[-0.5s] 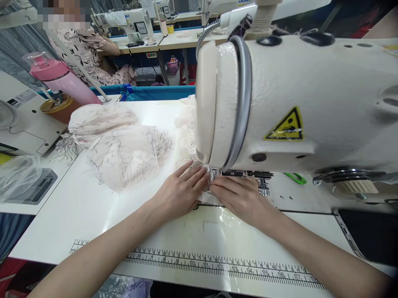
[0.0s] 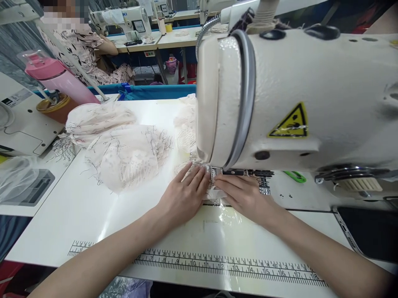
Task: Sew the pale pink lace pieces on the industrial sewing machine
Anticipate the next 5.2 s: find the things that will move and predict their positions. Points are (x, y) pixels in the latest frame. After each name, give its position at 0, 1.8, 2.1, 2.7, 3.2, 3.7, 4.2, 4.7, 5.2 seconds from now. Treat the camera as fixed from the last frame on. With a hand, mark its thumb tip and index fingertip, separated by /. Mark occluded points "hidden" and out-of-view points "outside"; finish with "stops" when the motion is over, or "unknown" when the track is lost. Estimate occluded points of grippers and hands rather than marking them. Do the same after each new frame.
left hand: (203, 189)/(208, 175) (198, 184)/(205, 184) (200, 189)/(199, 194) (206, 196)/(214, 178) (193, 190)/(209, 175) (198, 190)/(210, 173) (203, 194)/(212, 174) (206, 192)/(216, 184) (201, 181)/(204, 183)

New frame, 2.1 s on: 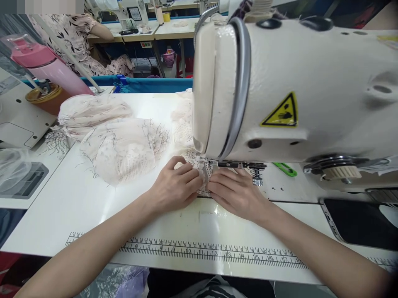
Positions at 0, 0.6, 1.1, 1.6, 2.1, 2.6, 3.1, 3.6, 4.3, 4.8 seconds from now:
pale pink lace piece: (200, 172) (200, 172) (199, 174) (200, 176) (202, 177) (200, 170) (198, 169) (195, 164) (191, 161) (190, 159)
left hand: (196, 181)/(195, 187) (202, 189)/(210, 171) (189, 183)/(205, 169) (195, 183)/(206, 166) (200, 187)/(208, 168) (202, 185)/(212, 178) (197, 174)/(200, 177) (197, 174)/(206, 166) (200, 179)/(208, 167) (201, 178)/(210, 166)
right hand: (215, 185)/(210, 188) (212, 192)/(206, 195) (206, 193)/(202, 196) (213, 187)/(206, 192) (231, 179)/(218, 186) (232, 177)/(214, 180) (218, 181)/(209, 185) unknown

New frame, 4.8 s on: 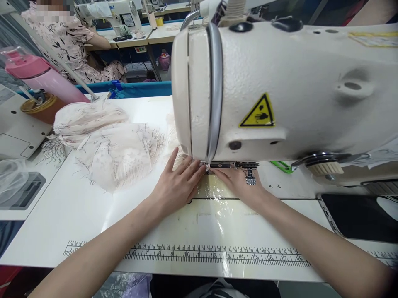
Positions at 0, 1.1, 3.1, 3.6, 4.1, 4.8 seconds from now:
pale pink lace piece: (119, 156) (119, 156) (122, 154) (100, 164) (92, 206) (204, 219)
left hand: (198, 180)/(206, 167) (198, 180)/(204, 168) (135, 157)/(137, 162) (93, 153)/(98, 159) (96, 167)/(93, 169) (212, 200)/(218, 185)
right hand: (217, 169)/(209, 164) (213, 179)/(209, 170) (216, 168)/(216, 164) (217, 165)/(219, 167) (229, 166)/(223, 170) (231, 171)/(221, 177)

